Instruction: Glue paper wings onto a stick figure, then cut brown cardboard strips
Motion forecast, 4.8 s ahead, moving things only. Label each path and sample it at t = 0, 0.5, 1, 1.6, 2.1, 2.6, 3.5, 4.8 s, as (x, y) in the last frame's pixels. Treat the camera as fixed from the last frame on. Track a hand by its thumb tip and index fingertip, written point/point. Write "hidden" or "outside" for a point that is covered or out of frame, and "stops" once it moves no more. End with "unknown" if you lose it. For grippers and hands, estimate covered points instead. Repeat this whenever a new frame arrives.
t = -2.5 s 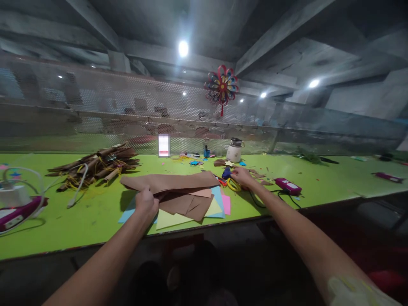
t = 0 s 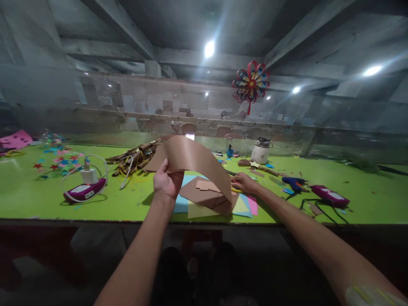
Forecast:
long brown cardboard strip: (190, 156) (203, 198) (194, 191) (199, 192) (207, 199) (250, 158) (229, 202) (263, 195)
long brown cardboard strip: hidden hidden hidden hidden (206, 212) (211, 203) hidden (190, 184)
left hand: (167, 160)/(172, 152) (175, 186)/(174, 186) (171, 188)/(166, 185) (172, 186)/(174, 188) (165, 199)/(163, 190) (170, 208)/(173, 209) unknown
right hand: (232, 184)/(231, 183) (250, 178)/(247, 180) (223, 222)/(217, 211) (236, 205)/(238, 210) (240, 199)/(238, 200) (271, 171)/(270, 170) (215, 213)/(207, 214) (281, 187)/(283, 186)

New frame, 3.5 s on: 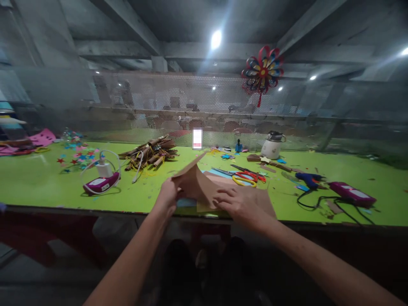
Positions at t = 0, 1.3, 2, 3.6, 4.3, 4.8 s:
long brown cardboard strip: (239, 197) (275, 191) (265, 161) (196, 162) (194, 165) (197, 162)
long brown cardboard strip: hidden (198, 178) (192, 186) stops
yellow-handled scissors: (239, 179) (239, 179) (239, 179) (236, 173) (247, 168) (245, 172)
right hand: (224, 207)/(216, 208) (295, 182)/(298, 181) (313, 173)/(317, 176) (240, 173)/(242, 172) (247, 168)/(238, 160) unknown

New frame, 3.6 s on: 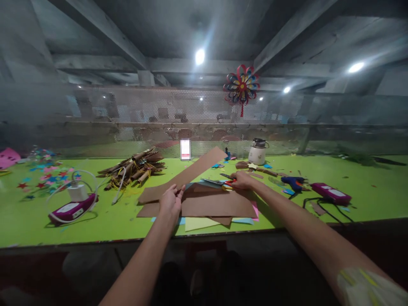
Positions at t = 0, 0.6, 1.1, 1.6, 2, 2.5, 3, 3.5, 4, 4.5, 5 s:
long brown cardboard strip: (185, 177) (183, 180) (185, 176) (214, 193) (212, 217) (207, 206) (206, 201) stops
yellow-handled scissors: (226, 184) (236, 179) (234, 184) (232, 191) (229, 199) stops
left hand: (178, 189)/(175, 185) (177, 192)/(175, 186) (171, 186)/(168, 183) (187, 193)/(186, 187) (187, 190)/(189, 187) (206, 272)/(207, 237) (205, 233)/(207, 233) (199, 237)/(201, 230) (198, 225)/(195, 234) (195, 226)/(193, 231) (196, 227)/(193, 232)
right hand: (230, 184)/(232, 183) (236, 178)/(227, 170) unknown

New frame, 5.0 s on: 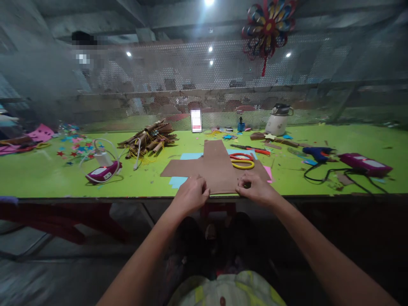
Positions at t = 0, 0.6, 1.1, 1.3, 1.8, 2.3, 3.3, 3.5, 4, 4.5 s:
long brown cardboard strip: (219, 167) (219, 167) (218, 166) (218, 166) (217, 166) (218, 166) (217, 168) (217, 168) (216, 157) hidden
left hand: (206, 189)/(204, 193) (206, 190)/(205, 190) (212, 199)/(220, 196) (213, 208)/(220, 195) (212, 208)/(219, 195) (211, 211)/(218, 196) (207, 205)/(209, 201) (209, 198)/(210, 198) (203, 175)/(207, 175) unknown
right hand: (238, 188)/(243, 192) (238, 188)/(243, 191) (239, 190)/(223, 191) (243, 196)/(222, 193) (242, 208)/(221, 194) (245, 210)/(227, 195) (246, 201)/(238, 197) (240, 196)/(237, 199) (239, 170)/(237, 174) unknown

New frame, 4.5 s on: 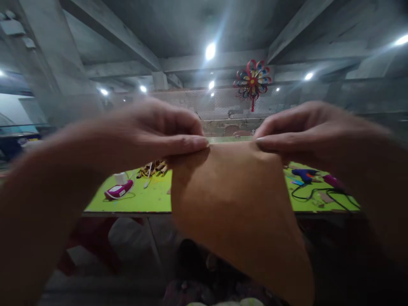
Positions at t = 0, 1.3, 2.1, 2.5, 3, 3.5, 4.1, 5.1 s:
long brown cardboard strip: (236, 212) (223, 233) (222, 234) (222, 235) (223, 236) (222, 236) (226, 229) (231, 242)
left hand: (203, 155)/(196, 162) (217, 201)/(213, 203) (213, 202)/(210, 203) (211, 205)/(213, 208) (215, 203)/(211, 205) (223, 197)/(212, 204) (220, 204)/(220, 207) (216, 206)/(212, 216)

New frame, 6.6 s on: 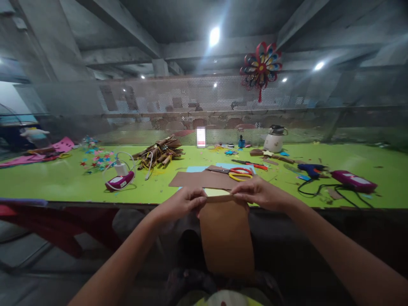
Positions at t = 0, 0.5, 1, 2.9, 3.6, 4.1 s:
long brown cardboard strip: (226, 236) (234, 229) (230, 205) (227, 242) (225, 247) (226, 250)
left hand: (209, 200)/(205, 208) (203, 193)/(203, 199) unknown
right hand: (236, 198)/(233, 203) (244, 193)/(225, 173) (239, 176)/(236, 180) unknown

